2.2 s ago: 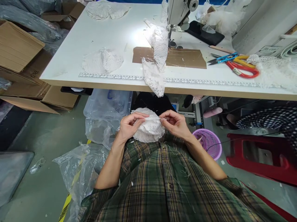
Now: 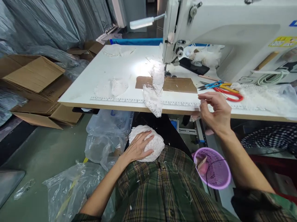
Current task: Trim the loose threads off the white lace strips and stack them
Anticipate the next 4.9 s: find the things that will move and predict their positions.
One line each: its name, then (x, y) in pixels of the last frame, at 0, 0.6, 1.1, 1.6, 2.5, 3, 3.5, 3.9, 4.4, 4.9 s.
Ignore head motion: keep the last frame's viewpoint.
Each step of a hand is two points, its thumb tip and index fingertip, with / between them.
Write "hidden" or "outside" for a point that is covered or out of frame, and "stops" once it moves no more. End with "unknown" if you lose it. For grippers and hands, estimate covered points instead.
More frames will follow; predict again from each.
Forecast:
stack of white lace pieces: (148, 143) (145, 144) (124, 133) (114, 131) (85, 62) (97, 68) stops
thin flat white lace piece: (113, 87) (113, 87) (113, 87) (113, 87) (113, 87) (113, 87) (115, 88) (124, 84) (142, 66) (142, 66)
left hand: (153, 151)/(156, 138) (147, 144)/(142, 135) (117, 129)/(121, 132) (105, 128)/(107, 127) (77, 58)/(85, 57) (94, 66)/(90, 65) (120, 87)/(119, 83) (127, 81)/(127, 85) (146, 72)/(145, 68) (144, 74)/(145, 73)
right hand: (203, 102)/(198, 98) (150, 144)/(150, 130) (158, 129)/(156, 126) (118, 144)/(119, 147) (149, 134)/(148, 138) unknown

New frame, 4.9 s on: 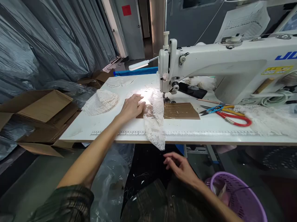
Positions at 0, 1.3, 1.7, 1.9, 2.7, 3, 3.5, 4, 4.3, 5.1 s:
thin flat white lace piece: (142, 97) (132, 97) stops
chain of sewn white lace strips: (155, 117) (151, 124) (150, 124) (150, 122) (150, 121) (151, 117) stops
blue thread snips: (212, 110) (212, 110) (210, 112) (212, 118) (159, 174) (161, 181) (161, 176) (157, 181) (162, 182) (165, 156)
white lace piece: hidden (158, 197) (157, 195) (155, 194) (147, 193) (148, 194) (147, 196) (148, 196) (148, 195) (149, 189)
left hand: (144, 104)/(144, 103) (162, 185)/(161, 179) (161, 186)/(159, 183) (158, 185)/(156, 182) (152, 184)/(150, 185) (153, 184)/(151, 184) (155, 186)/(153, 188) (155, 187)/(152, 190) (154, 180)/(153, 183) (159, 168)/(158, 166)
right hand: (165, 159)/(162, 159) (199, 130)/(195, 124) (209, 115)/(213, 116) (212, 121)/(213, 126) (156, 172)/(157, 177) (152, 190)/(157, 188) (161, 176)/(159, 185) (155, 180)/(159, 190) (156, 181)/(157, 181) (157, 156)/(157, 155)

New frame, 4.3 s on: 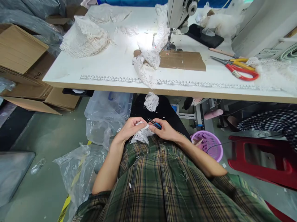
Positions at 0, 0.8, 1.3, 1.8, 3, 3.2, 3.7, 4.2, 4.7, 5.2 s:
blue thread snips: (155, 124) (161, 101) (158, 126) (151, 114) (205, 68) (205, 68) (205, 69) (156, 125) (151, 124) (176, 117)
white lace piece: (142, 134) (143, 128) (144, 133) (143, 129) (145, 132) (145, 130) (146, 132) (145, 133) (143, 133) (151, 130)
left hand: (148, 124)/(147, 127) (153, 114)/(153, 112) (150, 125)/(150, 125) (150, 118)/(149, 119) (156, 137)/(156, 138) (152, 132)/(152, 133) (152, 130)/(154, 130) (152, 129)/(152, 132) (152, 127)/(149, 133) (141, 116)/(139, 115)
right hand: (150, 124)/(150, 126) (152, 102)/(152, 103) (149, 129)/(146, 127) (151, 111)/(150, 120) (171, 114)/(168, 101) (155, 138)/(149, 125) (203, 71)/(198, 67) (158, 122)/(156, 133) (150, 123)/(155, 130) (169, 121)/(170, 124)

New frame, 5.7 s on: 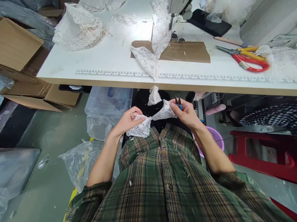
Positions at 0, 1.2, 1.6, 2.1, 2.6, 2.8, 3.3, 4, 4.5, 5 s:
blue thread snips: (179, 104) (164, 118) (163, 118) (165, 120) (166, 117) (166, 116) (164, 118) (153, 112) stops
white lace piece: (151, 119) (151, 128) (149, 125) (149, 125) (149, 125) (149, 125) (147, 125) (139, 124) stops
left hand: (146, 120)/(143, 117) (150, 121)/(144, 119) (149, 123)/(146, 120) (149, 123)/(145, 123) (150, 122)/(143, 114) (149, 122)/(143, 113) (147, 119)/(140, 109) (139, 113)/(137, 109) (131, 123)/(130, 121) (134, 120)/(136, 120)
right hand: (170, 105)/(169, 107) (153, 124)/(155, 121) (153, 122)/(154, 123) (153, 121)/(154, 123) (152, 119)/(155, 119) (153, 119)/(154, 118) (153, 119)/(153, 118) (149, 115)/(147, 114) (151, 115)/(150, 113) (151, 116)/(151, 115)

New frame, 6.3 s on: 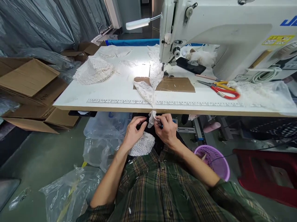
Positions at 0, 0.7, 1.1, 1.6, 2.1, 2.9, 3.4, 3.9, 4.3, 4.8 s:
chain of sewn white lace strips: (151, 83) (150, 88) (150, 89) (151, 88) (151, 88) (151, 85) (151, 85) (149, 97) (147, 96) (149, 91)
blue thread snips: (160, 123) (155, 154) (147, 136) (147, 135) (149, 133) (156, 116) (163, 120) (169, 127) (147, 135) (146, 134)
white lace piece: (152, 119) (140, 146) (140, 146) (141, 145) (142, 145) (147, 124) (145, 123) (143, 144) (140, 147) (139, 145)
left hand: (146, 122)/(148, 120) (143, 149)/(141, 142) (142, 145)/(142, 142) (144, 141)/(142, 142) (145, 140)/(143, 142) (147, 122)/(145, 117) (151, 121)/(149, 118) (146, 140)/(145, 145) (143, 139)/(143, 141) (142, 138)/(142, 140)
right hand: (155, 123)/(155, 119) (147, 156)/(147, 153) (149, 136)/(147, 145) (146, 135)/(145, 143) (150, 134)/(149, 140) (149, 117)/(146, 118) (155, 122)/(156, 124) (156, 130)/(157, 134) (150, 134)/(146, 143) (146, 134)/(145, 141)

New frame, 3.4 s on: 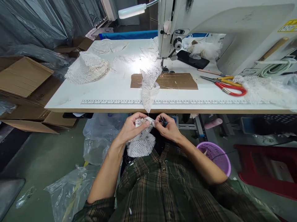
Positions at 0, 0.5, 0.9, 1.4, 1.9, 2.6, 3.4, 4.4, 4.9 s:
chain of sewn white lace strips: (150, 83) (148, 98) (146, 96) (148, 90) stops
blue thread snips: (163, 121) (170, 131) (146, 138) (146, 137) (168, 122) (206, 94) stops
white lace piece: (145, 125) (143, 148) (139, 151) (138, 149) (140, 148) (150, 145) (147, 149) (144, 148) (145, 151)
left hand: (150, 123)/(149, 120) (146, 145)/(145, 150) (143, 142)/(143, 144) (142, 141)/(142, 143) (144, 141)/(144, 143) (148, 145)/(145, 134) (149, 148)/(146, 148) (144, 143)/(141, 142) (148, 150)/(148, 144)
right hand: (155, 124)/(157, 125) (157, 133)/(158, 137) (150, 137)/(147, 146) (146, 137)/(145, 143) (165, 123)/(161, 126) (159, 138)/(158, 138) (151, 139)/(148, 142) (146, 142)/(151, 143) (148, 146)/(150, 145)

